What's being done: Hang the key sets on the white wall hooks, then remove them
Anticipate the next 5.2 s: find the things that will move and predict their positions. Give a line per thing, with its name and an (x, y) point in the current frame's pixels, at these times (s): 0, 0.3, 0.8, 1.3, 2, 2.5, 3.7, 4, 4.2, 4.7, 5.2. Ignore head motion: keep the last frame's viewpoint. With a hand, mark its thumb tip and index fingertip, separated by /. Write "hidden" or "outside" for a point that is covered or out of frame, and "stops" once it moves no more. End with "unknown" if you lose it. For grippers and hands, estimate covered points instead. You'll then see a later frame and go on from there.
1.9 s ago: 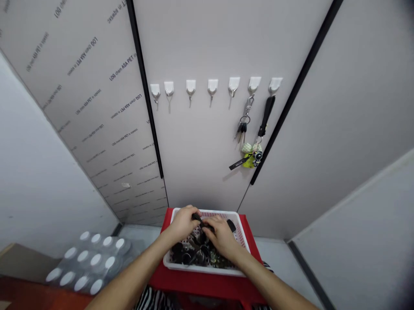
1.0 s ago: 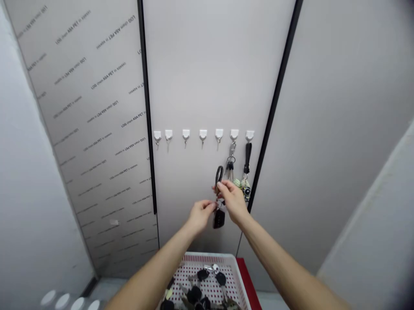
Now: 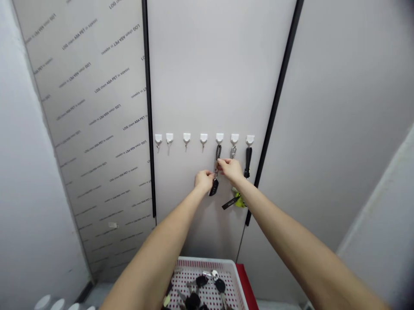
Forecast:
silver keys on metal chain clasp: hidden hidden hidden (197, 306) (198, 280) (201, 258) (202, 164) (201, 164) stops
left hand: (213, 175)/(214, 176) (204, 207)/(207, 206) (183, 307)/(190, 308) outside (197, 262)/(196, 267) (205, 247)/(203, 256) (201, 157)/(202, 161) (195, 173)/(197, 175) (190, 233)/(193, 237) outside outside
right hand: (218, 160)/(216, 165) (214, 193)/(211, 191) outside (207, 303)/(200, 308) (202, 271)/(202, 269) (206, 244)/(203, 238) (201, 150)/(202, 150) (204, 163)/(203, 164) (200, 221)/(198, 224) outside outside

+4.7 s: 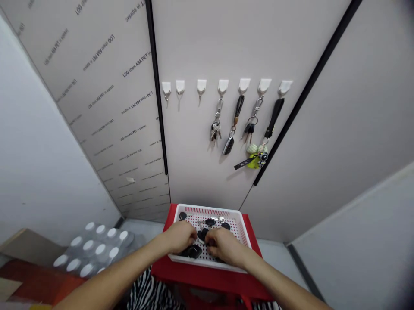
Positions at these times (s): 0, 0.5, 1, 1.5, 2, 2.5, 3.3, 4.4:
bunch of wide black-headed keys: (192, 251) (194, 245) (202, 216) (200, 202) (197, 128) (198, 109) (198, 112) (198, 112)
left hand: (192, 240)/(198, 245) (191, 252)/(197, 245) (202, 208)/(201, 204) (199, 194)/(199, 189) (197, 132)/(200, 129) (196, 110)/(199, 114) (196, 221)/(200, 223) (198, 233)/(205, 233)
right hand: (212, 248)/(205, 246) (198, 252)/(192, 245) (207, 214)/(202, 215) (206, 199)/(205, 201) (201, 117)/(201, 120) (202, 99)/(200, 101) (214, 223)/(211, 223) (211, 238)/(212, 239)

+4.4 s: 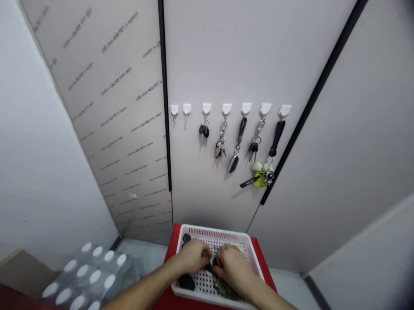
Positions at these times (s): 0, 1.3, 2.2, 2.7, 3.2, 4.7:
bunch of small black-headed keys: (211, 263) (186, 122) (186, 130) stops
small key set with black fob: hidden hidden (224, 252) (224, 251) (224, 251) (172, 128)
left hand: (204, 260)/(211, 260) (183, 118)/(182, 123) (185, 167)/(186, 166) (211, 256)/(213, 253) (218, 256)/(223, 248) (171, 117)/(171, 117)
right hand: (218, 267)/(220, 268) (187, 111)/(186, 114) (196, 150)/(192, 151) (228, 250)/(223, 249) (235, 256)/(225, 253) (174, 122)/(174, 120)

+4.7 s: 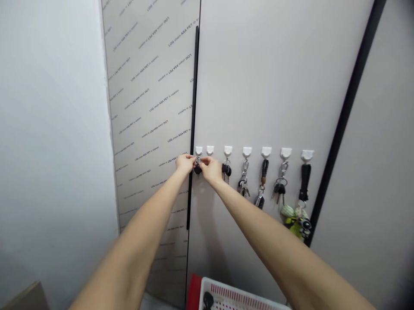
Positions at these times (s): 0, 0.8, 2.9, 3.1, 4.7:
key set with green charms and black strap: (299, 213) (299, 213) (299, 213) (299, 213) (321, 196)
left hand: (197, 158)/(197, 158) (197, 202)/(199, 201) unknown
right hand: (201, 163)/(200, 160) (221, 216)/(214, 212) unknown

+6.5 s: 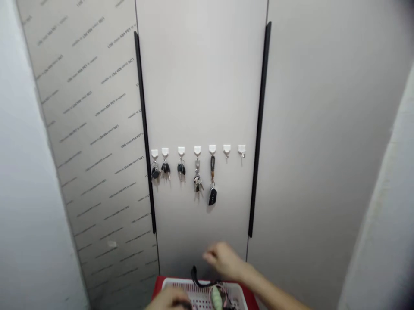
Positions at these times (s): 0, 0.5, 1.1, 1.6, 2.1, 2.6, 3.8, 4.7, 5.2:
car key fob with leather strap: (212, 182) (213, 176) (208, 253) hidden hidden hidden hidden hidden hidden
silver keys on metal chain clasp: (197, 178) (197, 178) (197, 174) (195, 154) (174, 167) hidden hidden hidden hidden
bunch of wide black-headed keys: (181, 170) (181, 170) (181, 170) (181, 170) (180, 159) (178, 148) hidden hidden hidden
bunch of small black-headed keys: (166, 169) (166, 169) (166, 169) (166, 169) (166, 169) (166, 169) (167, 153) (164, 149) (160, 178)
small key set with black fob: (155, 172) (155, 172) (155, 172) (155, 172) (155, 172) (155, 172) (155, 169) (181, 241) hidden
left hand: (189, 306)/(194, 305) (190, 276)/(194, 267) (199, 180)/(201, 183) (194, 149)/(196, 154) (172, 163)/(177, 167) (166, 263)/(171, 257) (157, 143)/(156, 152) (156, 141)/(156, 148) (157, 165)/(154, 170)
right hand: (206, 250)/(208, 261) (212, 169)/(210, 173) (210, 259)/(211, 269) unknown

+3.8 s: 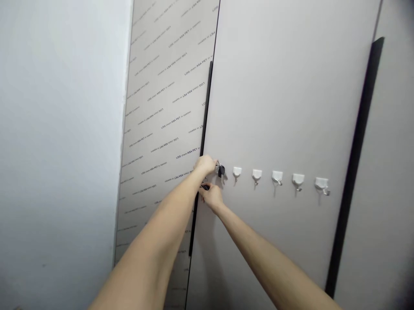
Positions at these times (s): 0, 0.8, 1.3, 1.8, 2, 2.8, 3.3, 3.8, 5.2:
bunch of small black-headed keys: (221, 171) (220, 167) (216, 200) outside hidden hidden hidden hidden hidden
small key set with black fob: (205, 186) (239, 288) hidden hidden hidden hidden hidden hidden hidden
left hand: (217, 161)/(213, 169) (218, 159)/(215, 166) (221, 186)/(216, 190) (236, 300)/outside outside outside outside (265, 256)/(284, 307) outside
right hand: (201, 189)/(200, 187) (238, 301)/(230, 300) unknown

